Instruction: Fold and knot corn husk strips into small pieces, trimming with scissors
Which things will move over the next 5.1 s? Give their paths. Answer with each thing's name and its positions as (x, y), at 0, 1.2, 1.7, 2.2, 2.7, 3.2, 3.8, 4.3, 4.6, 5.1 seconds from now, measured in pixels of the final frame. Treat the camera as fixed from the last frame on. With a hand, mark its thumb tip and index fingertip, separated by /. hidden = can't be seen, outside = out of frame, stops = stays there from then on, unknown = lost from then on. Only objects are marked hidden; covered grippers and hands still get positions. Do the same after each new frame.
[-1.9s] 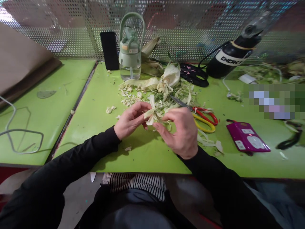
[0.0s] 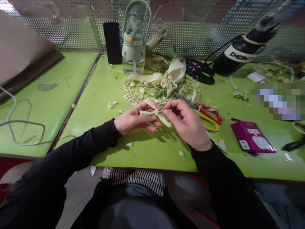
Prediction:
knotted corn husk piece: (156, 113) (155, 112) (156, 113) (156, 114) (157, 111) (162, 125) (159, 115) (156, 116) (154, 115) (157, 117)
left hand: (159, 119)/(159, 109) (160, 118)/(156, 115) (159, 115)/(162, 111) (155, 115)/(160, 110) (157, 116)/(160, 110) (154, 114)/(164, 124) (161, 117)/(161, 111) (158, 113)/(159, 114) (161, 115)/(159, 115) (160, 120)/(155, 117)
right hand: (163, 111)/(164, 110) (157, 117)/(162, 125) (163, 117)/(170, 126) (158, 117)/(160, 126) (166, 115)/(165, 118) (164, 111)/(163, 115) (167, 109)/(168, 109) (160, 113)/(162, 111) (161, 112)/(163, 114) (164, 111)/(167, 113)

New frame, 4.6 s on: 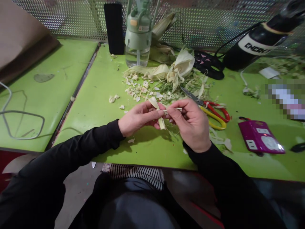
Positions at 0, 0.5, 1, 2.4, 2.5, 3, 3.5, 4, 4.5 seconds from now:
knotted corn husk piece: (160, 111) (163, 114) (162, 111) (164, 122) (164, 120) (164, 113) (164, 112) (166, 114) (167, 115)
left hand: (168, 112)/(165, 111) (166, 117)/(160, 113) (161, 113)/(165, 106) (172, 128)/(168, 123) (170, 126)/(166, 117) (170, 119)/(164, 113) (165, 118)/(162, 114) (160, 118)/(162, 115) (167, 116)/(168, 117)
right hand: (167, 108)/(169, 110) (171, 107)/(174, 109) (159, 116)/(165, 121) (172, 108)/(172, 112) (174, 106)/(171, 112) (167, 115)/(172, 118) (164, 117)/(168, 122) (163, 122)/(169, 132) (173, 109)/(170, 110)

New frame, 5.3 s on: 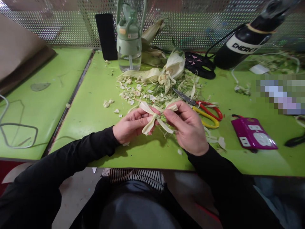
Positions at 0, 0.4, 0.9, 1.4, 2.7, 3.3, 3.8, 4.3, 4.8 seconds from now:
knotted corn husk piece: (156, 116) (152, 113) (153, 115) (153, 116) (157, 122) (160, 132) (154, 112) (153, 123) (153, 123)
left hand: (154, 117)/(158, 115) (153, 116)/(154, 110) (156, 117)/(158, 117) (156, 117)/(158, 119) (159, 126)/(157, 126) (163, 137)/(158, 139) (155, 117)/(155, 106) (156, 127)/(156, 122) (154, 128)/(155, 123)
right hand: (164, 110)/(168, 116) (155, 118)/(160, 125) (153, 129)/(156, 138) (153, 132)/(158, 141) (160, 113)/(157, 116) (162, 111)/(168, 126) (154, 116)/(159, 124) (158, 124)/(165, 135) (160, 128)/(166, 140)

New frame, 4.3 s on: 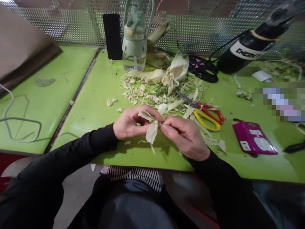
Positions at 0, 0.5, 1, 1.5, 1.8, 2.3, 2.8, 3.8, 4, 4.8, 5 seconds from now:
knotted corn husk piece: (156, 123) (157, 123) (159, 112) (157, 112) (158, 116) (159, 114) (158, 115) (157, 115) (157, 115) (156, 117) (155, 118)
left hand: (160, 127)/(159, 122) (157, 128)/(158, 123) (154, 116)/(157, 109) (158, 119)/(154, 108) (160, 118)/(155, 113) (158, 116)/(156, 116) (161, 119)/(155, 113) (154, 113)/(155, 111) (156, 113)/(152, 113) (161, 120)/(156, 115) (158, 120)/(157, 116)
right hand: (161, 124)/(167, 135) (163, 128)/(169, 140) (160, 116)/(162, 121) (156, 115)/(158, 114) (159, 118)/(155, 118) (161, 117)/(159, 111) (160, 112)/(162, 113) (159, 116)/(157, 113) (159, 116)/(158, 114) (159, 117)/(159, 117) (158, 118)/(159, 120)

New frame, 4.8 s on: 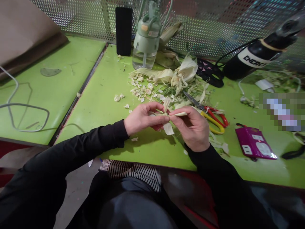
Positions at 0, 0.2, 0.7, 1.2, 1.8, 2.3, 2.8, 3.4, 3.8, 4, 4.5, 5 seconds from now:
knotted corn husk piece: (166, 116) (165, 117) (169, 116) (164, 118) (162, 111) (159, 112) (164, 111) (163, 112) (165, 116) (163, 112) (165, 112) (167, 112)
left hand: (171, 120)/(166, 114) (168, 120)/(167, 115) (167, 118)/(169, 114) (163, 120)/(163, 118) (161, 111)/(163, 109) (162, 113)/(160, 110) (162, 114)/(162, 108) (162, 116)/(162, 113) (166, 118)/(166, 114) (172, 119)/(167, 115) (168, 121)/(163, 110) (168, 117)/(164, 113)
right hand: (169, 116)/(169, 116) (169, 117)/(169, 119) (172, 111)/(172, 114) (165, 116)/(167, 119) (168, 110)/(167, 115) (166, 116)/(167, 119) (158, 119)/(166, 116) (166, 117)/(166, 117) (168, 120)/(166, 125) (167, 122)/(167, 130) (172, 115)/(168, 110) (173, 115)/(169, 118)

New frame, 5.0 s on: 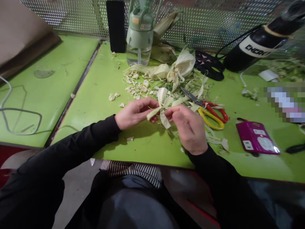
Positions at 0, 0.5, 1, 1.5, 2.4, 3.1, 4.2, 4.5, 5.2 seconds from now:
knotted corn husk piece: (161, 109) (159, 110) (164, 115) (161, 108) (159, 110) (156, 106) (156, 106) (156, 105) (157, 111)
left hand: (162, 114)/(159, 110) (163, 116)/(159, 113) (164, 121)/(162, 125) (165, 116)/(159, 111) (160, 114)/(159, 112) (161, 111)/(155, 107) (155, 104)/(154, 103) (158, 104)/(155, 104) (157, 114)/(156, 110)
right hand: (167, 111)/(165, 115) (163, 114)/(162, 111) (170, 114)/(168, 117) (160, 118)/(161, 113) (160, 116)/(167, 105) (159, 117)/(158, 112) (162, 114)/(165, 103) (162, 112)/(161, 108) (158, 120)/(156, 113)

